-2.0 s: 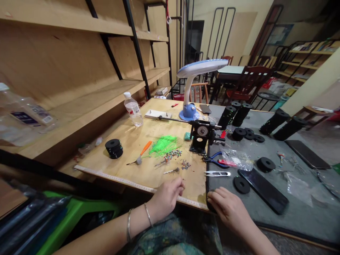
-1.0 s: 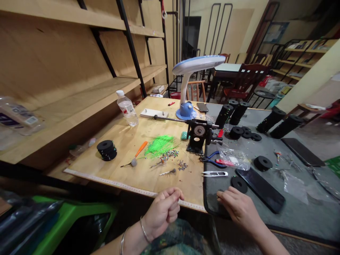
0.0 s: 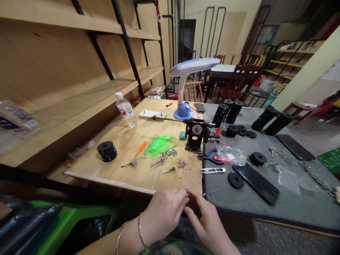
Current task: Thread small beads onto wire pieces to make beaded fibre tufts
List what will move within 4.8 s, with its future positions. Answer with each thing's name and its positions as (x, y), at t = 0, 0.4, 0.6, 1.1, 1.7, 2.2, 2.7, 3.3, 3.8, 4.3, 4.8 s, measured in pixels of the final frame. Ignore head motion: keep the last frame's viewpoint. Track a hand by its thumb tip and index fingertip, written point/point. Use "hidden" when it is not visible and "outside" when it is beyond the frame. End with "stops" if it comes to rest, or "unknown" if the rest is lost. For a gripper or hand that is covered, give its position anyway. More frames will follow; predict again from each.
grey-headed tool with silver shaft: (169, 171) (169, 171) (169, 171) (169, 171) (169, 171) (172, 169) (175, 178) (181, 219) (181, 219) (179, 213) (177, 210)
thin line with small beads: (208, 194) (201, 197) (198, 198) (202, 197) (201, 198) (202, 195) (199, 197) (186, 210) (185, 211) (185, 212) (185, 215)
left hand: (187, 201)/(189, 205) (173, 175)/(175, 175) (196, 192)/(193, 190) (201, 198)/(199, 204) (199, 206)/(200, 212) (168, 174)/(173, 165) (176, 184)/(177, 179) (187, 215)/(183, 217) (187, 212)/(184, 217) (192, 225)/(185, 215) (184, 206)/(180, 212)
right hand: (187, 208)/(184, 193) (198, 190)/(197, 197) (201, 186)/(200, 190) (209, 182)/(208, 184) (212, 183)/(212, 189) (206, 192)/(204, 198) (202, 194)/(199, 200) (188, 208)/(187, 214) (186, 210)/(185, 216) (186, 209)/(187, 216) (186, 212)/(186, 221)

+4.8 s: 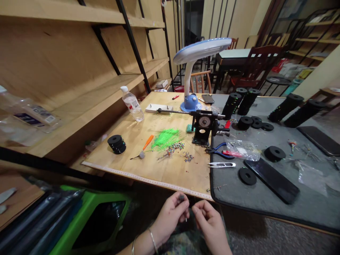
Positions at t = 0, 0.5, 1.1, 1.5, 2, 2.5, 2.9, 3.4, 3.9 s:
grey-headed tool with silver shaft: (183, 203) (183, 201) (183, 202) (185, 205) (185, 204) (181, 198) (170, 184) (181, 195) (180, 194)
thin line with small beads: (192, 208) (190, 210) (190, 206) (193, 204) (195, 202) (191, 207) (200, 207) (199, 203) (195, 205)
left hand: (191, 199)/(188, 204) (192, 200)/(187, 204) (190, 203)/(189, 207) (192, 206)/(190, 212) (190, 209)/(190, 211) (189, 202)/(188, 202) (178, 184)/(178, 188) (193, 204)/(191, 198) (192, 196)/(190, 203)
right hand: (193, 205)/(193, 214) (190, 209)/(191, 219) (191, 206)/(191, 212) (195, 202)/(193, 207) (197, 199)/(197, 206) (192, 209)/(193, 216) (199, 207)/(203, 214) (199, 202)/(201, 210) (195, 203)/(195, 210)

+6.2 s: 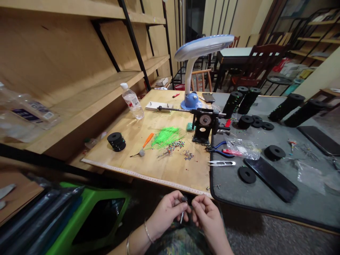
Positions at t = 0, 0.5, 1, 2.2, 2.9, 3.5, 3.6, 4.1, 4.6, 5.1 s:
grey-headed tool with silver shaft: (183, 210) (185, 207) (185, 205) (186, 205) (183, 202) (183, 201) (183, 201) (182, 203) stops
thin line with small beads: (192, 203) (190, 202) (189, 205) (190, 204) (188, 210) (188, 210) (188, 211) (188, 209) (189, 206) (193, 201)
left hand: (191, 203)/(186, 204) (192, 202)/(187, 207) (190, 198)/(187, 202) (195, 206)/(188, 212) (190, 202)/(186, 206) (188, 203)/(186, 205) (188, 203)/(186, 205) (187, 204)/(186, 207) stops
right hand: (193, 200)/(193, 206) (191, 199)/(190, 204) (190, 203)/(190, 210) (190, 202)/(191, 207) (188, 207)/(190, 219) (187, 207)/(191, 219) (187, 207)/(191, 219) (187, 206)/(192, 218) (189, 204)/(190, 209) (195, 197)/(197, 206)

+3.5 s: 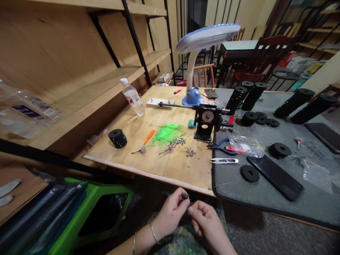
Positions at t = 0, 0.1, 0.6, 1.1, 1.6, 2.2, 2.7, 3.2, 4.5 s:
grey-headed tool with silver shaft: (184, 198) (184, 198) (184, 200) (185, 202) (186, 201) (184, 202) (181, 193) (171, 181) (177, 180)
thin line with small beads: (189, 208) (189, 208) (190, 206) (191, 203) (195, 198) (193, 199) (190, 205) (198, 202) (186, 185)
left hand: (189, 200)/(188, 202) (189, 200)/(188, 202) (189, 201)/(188, 204) (190, 202)/(189, 207) (193, 204)/(189, 205) (191, 205)/(190, 206) (188, 195)/(187, 201) (177, 182)/(178, 187) (186, 179)/(185, 184)
right hand: (188, 204)/(193, 216) (189, 204)/(192, 216) (189, 203)/(193, 215) (191, 201)/(191, 206) (197, 194)/(199, 203) (193, 197)/(196, 206) (192, 205)/(194, 211) (198, 200)/(202, 207) (184, 184)/(187, 191)

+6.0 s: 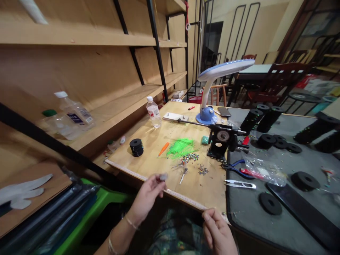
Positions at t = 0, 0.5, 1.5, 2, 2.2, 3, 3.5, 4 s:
grey-headed tool with black tip: (163, 178) (195, 214) (188, 214) (188, 213) (188, 214) (193, 225) (191, 221) (185, 225)
thin line with small beads: (203, 213) (203, 220) (200, 230) (197, 232) (197, 232) (199, 226) (203, 225) (196, 230)
left hand: (166, 182)/(165, 179) (200, 221)/(198, 221) (199, 220)/(195, 223) (198, 219)/(194, 222) (198, 220)/(194, 223) (198, 227)/(196, 233) (197, 227)/(196, 233) (195, 228)/(194, 234)
right hand: (206, 211)/(204, 221) (204, 217)/(203, 227) (200, 226)/(201, 240) (197, 228)/(199, 244) (197, 228)/(199, 243) (201, 223)/(200, 232) (205, 220)/(204, 233) (197, 229)/(197, 239)

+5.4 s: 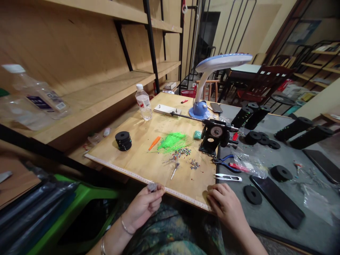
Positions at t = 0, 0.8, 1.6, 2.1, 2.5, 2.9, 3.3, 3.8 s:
grey-headed tool with black tip: (152, 187) (163, 190) (155, 169) stops
white thread snips: (228, 177) (228, 177) (228, 177) (228, 177) (228, 177) (223, 177) (215, 187) (202, 202)
thin line with small beads: (207, 193) (197, 204) (184, 194) (188, 195) (197, 198) (213, 199) (211, 199) (197, 200)
left hand: (163, 191)/(162, 191) (176, 194)/(175, 196) (157, 173)/(156, 176) (181, 190)/(180, 187) (196, 196)/(193, 197) (197, 194)/(194, 196) (198, 193)/(195, 196) (194, 196)/(194, 200)
right hand: (210, 194)/(208, 198) (194, 205)/(192, 187) (185, 192)/(186, 200) (190, 193)/(188, 197) (195, 199)/(190, 202) (231, 181)/(226, 179) (231, 181)/(229, 181) (205, 207)/(206, 214)

